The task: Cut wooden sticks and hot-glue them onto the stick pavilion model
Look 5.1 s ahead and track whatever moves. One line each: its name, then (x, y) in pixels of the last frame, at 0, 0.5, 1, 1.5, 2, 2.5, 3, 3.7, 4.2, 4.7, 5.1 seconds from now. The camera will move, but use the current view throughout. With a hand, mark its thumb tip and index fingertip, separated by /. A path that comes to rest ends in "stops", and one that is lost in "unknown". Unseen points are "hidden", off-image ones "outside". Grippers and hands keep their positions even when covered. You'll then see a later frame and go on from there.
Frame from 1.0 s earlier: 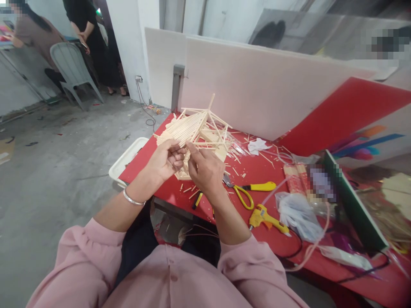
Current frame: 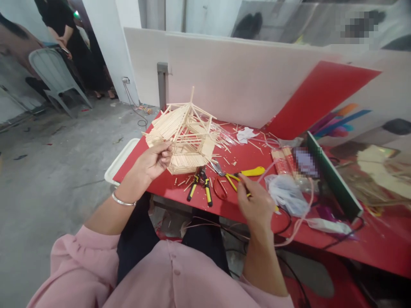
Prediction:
scissors with red and yellow handles: (225, 179) (225, 179) (225, 172) (229, 208) (221, 216) (208, 225) (203, 224) stops
thin wooden stick: (175, 139) (194, 177) (198, 186) (207, 189) (200, 196) (192, 204) (186, 205) stops
left hand: (171, 146)/(166, 144) (195, 180)/(192, 179) (201, 186)/(197, 187) (214, 192)/(210, 195) (207, 199)/(203, 199) (198, 208)/(194, 215) (192, 207)/(188, 214) (192, 208)/(188, 218) (192, 206)/(188, 215) (194, 206)/(186, 217) (193, 206)/(189, 213)
right hand: (241, 182)/(239, 173) (221, 186)/(222, 178) (222, 176)/(232, 169) (213, 214)/(218, 199) (205, 222)/(209, 203) (197, 233)/(199, 214) (194, 234)/(195, 214) (195, 236)/(195, 215) (195, 233)/(196, 214) (195, 233)/(196, 212) (195, 232)/(196, 216)

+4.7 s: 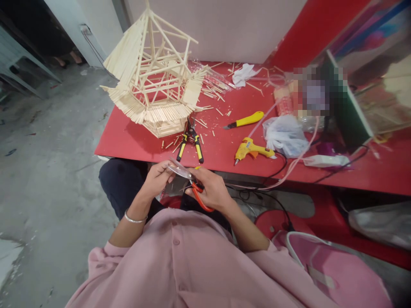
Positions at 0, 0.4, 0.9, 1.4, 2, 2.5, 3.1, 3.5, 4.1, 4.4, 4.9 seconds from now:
scissors with red and yellow handles: (192, 179) (192, 180) (207, 162) (204, 155) (209, 130) stops
yellow hot glue gun: (249, 149) (249, 149) (249, 149) (249, 149) (249, 149) (247, 149) (249, 149) (273, 79) (174, 20) (163, 21) (159, 28)
thin wooden stick: (172, 165) (171, 166) (174, 163) (176, 154) (181, 143) (177, 139) (132, 102) (130, 89) (133, 83) (131, 82) (130, 82)
left hand: (177, 165)/(173, 177) (176, 165)/(176, 173) (175, 161)/(175, 164) (177, 156)/(178, 156) (183, 148)/(180, 153) (177, 143)/(173, 146) (133, 103)/(128, 112) (132, 96)/(123, 97) (136, 95)/(126, 95) (134, 95)/(125, 96) (134, 96)/(123, 98)
right hand: (184, 190)/(185, 171) (184, 190)/(185, 175) (200, 165)/(201, 157) (195, 159)/(204, 147) (189, 141)/(187, 140) (254, 151)/(255, 150) (260, 154)/(260, 152) (265, 106)/(267, 101) (174, 50)/(190, 18) (169, 48)/(183, 10) (171, 50)/(179, 16)

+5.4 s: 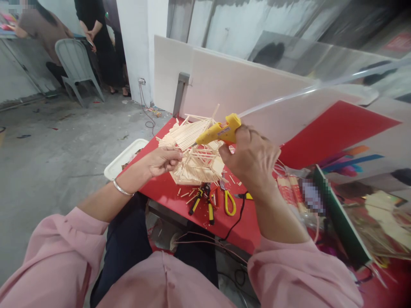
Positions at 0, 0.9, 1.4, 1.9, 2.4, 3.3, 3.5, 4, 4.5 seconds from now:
right hand: (224, 143)/(234, 129) (225, 143)/(236, 129) (224, 144)/(235, 131) (222, 146)/(233, 136) (226, 146)/(236, 136) (222, 147)/(233, 137) (222, 146)/(232, 136) (222, 146)/(233, 135) (219, 147)/(228, 135)

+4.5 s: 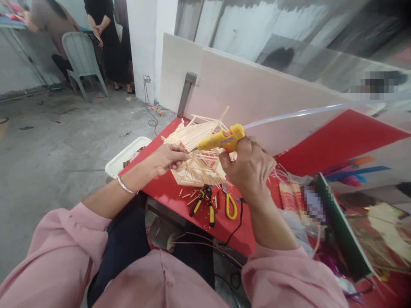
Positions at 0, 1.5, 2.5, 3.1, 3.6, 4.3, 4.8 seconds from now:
yellow hot glue gun: (223, 139) (220, 142) (231, 140) stops
left hand: (191, 159)/(185, 155) (190, 159)/(186, 156) (193, 157)/(182, 154) (192, 156)/(186, 154) (190, 145)/(186, 149) (192, 153)/(190, 152) (190, 152)/(189, 152)
right hand: (225, 149)/(235, 138) (225, 150)/(230, 143) (233, 149)/(240, 141) stops

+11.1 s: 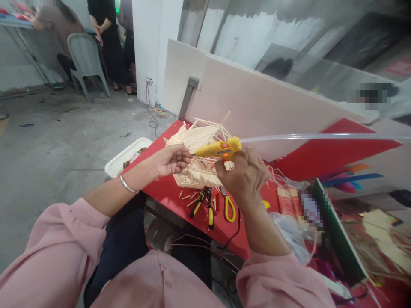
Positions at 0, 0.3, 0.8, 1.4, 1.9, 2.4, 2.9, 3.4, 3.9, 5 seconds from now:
scissors with red and yellow handles: (225, 200) (225, 200) (225, 200) (225, 200) (225, 200) (226, 196) (226, 194) (235, 196) (238, 197) (223, 196)
yellow hot glue gun: (220, 149) (235, 151) (272, 217) (250, 232) (269, 241) (269, 241) (269, 241) (269, 241) (269, 241) (252, 234)
left hand: (190, 152)/(189, 155) (185, 152)/(188, 155) (188, 187)/(184, 192) (226, 226)/(218, 227) (216, 209)/(209, 217) (196, 214)/(197, 217) (193, 215)/(198, 216) (215, 211)/(216, 214) (232, 205)/(229, 206) (178, 190)/(179, 190)
right hand: (223, 158)/(232, 146) (224, 160)/(241, 154) (272, 229)/(276, 228) (261, 239)/(252, 232) (247, 234)/(241, 224) (220, 214)/(215, 205) (223, 207)/(220, 202) (239, 205)/(235, 201) (249, 206)/(244, 203) (252, 228)/(250, 220)

